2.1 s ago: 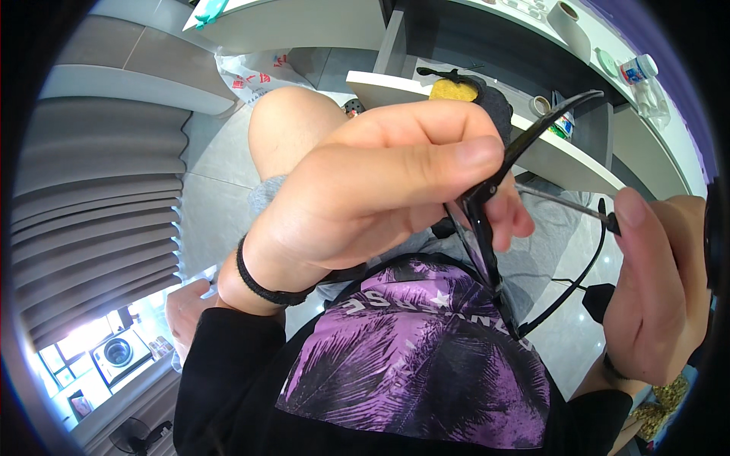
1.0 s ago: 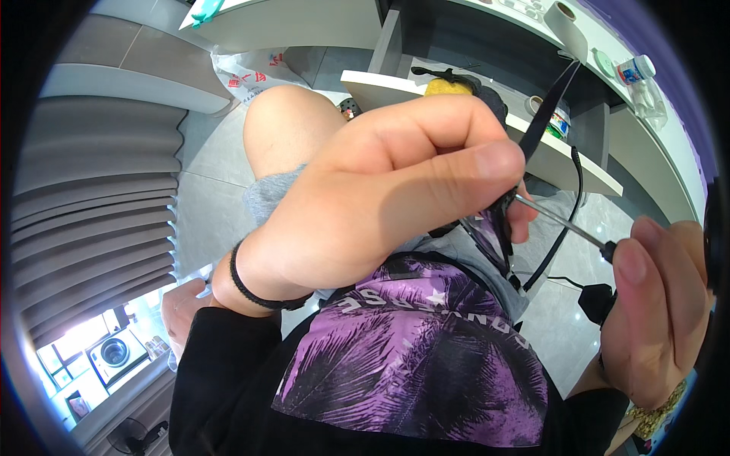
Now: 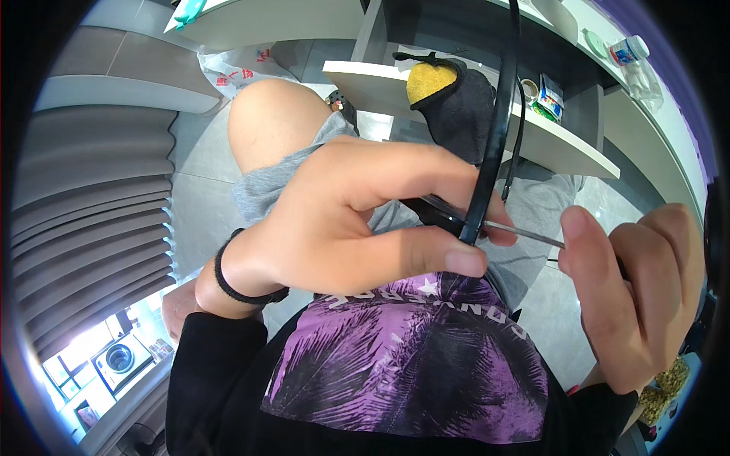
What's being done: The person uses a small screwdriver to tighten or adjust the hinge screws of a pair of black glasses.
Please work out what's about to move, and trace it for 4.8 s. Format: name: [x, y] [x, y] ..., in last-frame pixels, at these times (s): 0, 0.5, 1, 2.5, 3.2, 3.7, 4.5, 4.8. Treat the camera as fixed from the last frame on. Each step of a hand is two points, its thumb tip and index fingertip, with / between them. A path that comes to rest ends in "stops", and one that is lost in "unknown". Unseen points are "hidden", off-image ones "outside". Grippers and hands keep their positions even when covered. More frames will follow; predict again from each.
black glasses: [481, 199] [469, 205] [469, 208] [473, 197] [465, 202] [471, 216] [467, 214] [455, 204]
small black-handled screwdriver: [561, 245] [544, 247] [551, 248] [573, 219] [570, 248] [578, 255] [570, 263] [557, 228]
left hand: [470, 279]/[477, 220] [463, 260]/[482, 232] [461, 255]/[467, 242] [483, 260]/[474, 228] [478, 218]/[466, 256] [479, 260]/[460, 272] [479, 267]/[460, 274] [474, 218]/[454, 251]
right hand: [575, 259]/[563, 207] [568, 271]/[556, 224] [544, 271]/[555, 218] [590, 235]/[582, 223] [570, 283]/[585, 279] [574, 289]/[593, 269] [582, 283]/[590, 268] [575, 257]/[569, 221]

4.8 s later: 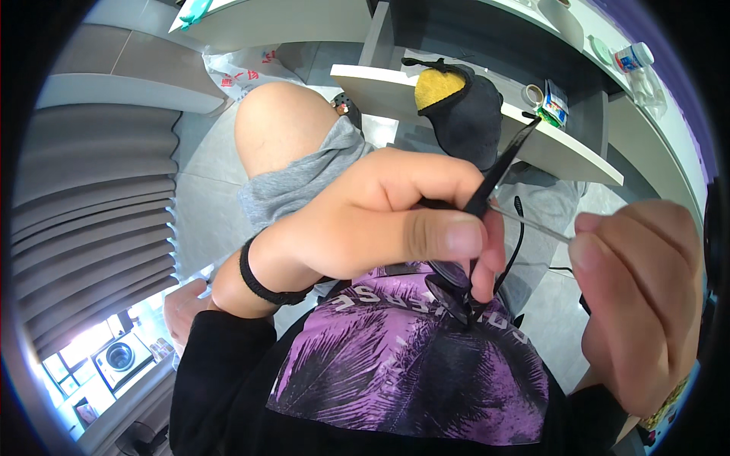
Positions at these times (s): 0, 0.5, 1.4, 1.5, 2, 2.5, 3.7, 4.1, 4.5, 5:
black glasses: [473, 217] [458, 218] [468, 203] [470, 203] [468, 199] [480, 215] [495, 244] [493, 234] stops
small black-handled screwdriver: [568, 241] hidden hidden hidden [552, 234] [555, 252] [549, 277] [559, 272] [554, 277] [557, 280]
left hand: [494, 233]/[470, 261] [452, 188]/[472, 220] [466, 232]/[479, 246] [468, 235]/[482, 244] [473, 229]/[481, 242] [486, 257]/[463, 253] [487, 299]/[469, 278] [492, 280]/[465, 274] [496, 272]/[458, 274] [489, 300]/[469, 270]

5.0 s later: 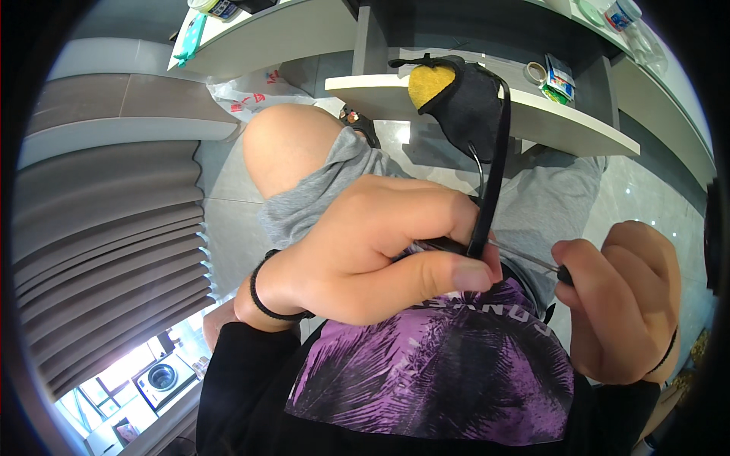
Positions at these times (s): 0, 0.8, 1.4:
black glasses: [480, 234] [480, 243] [464, 233]
small black-handled screwdriver: [561, 272] [557, 284] [534, 267]
left hand: [478, 302]/[462, 271] [471, 312]/[464, 280] [460, 313]/[448, 270]
right hand: [567, 283]/[568, 249] [558, 290]/[560, 278] [547, 259]/[546, 293]

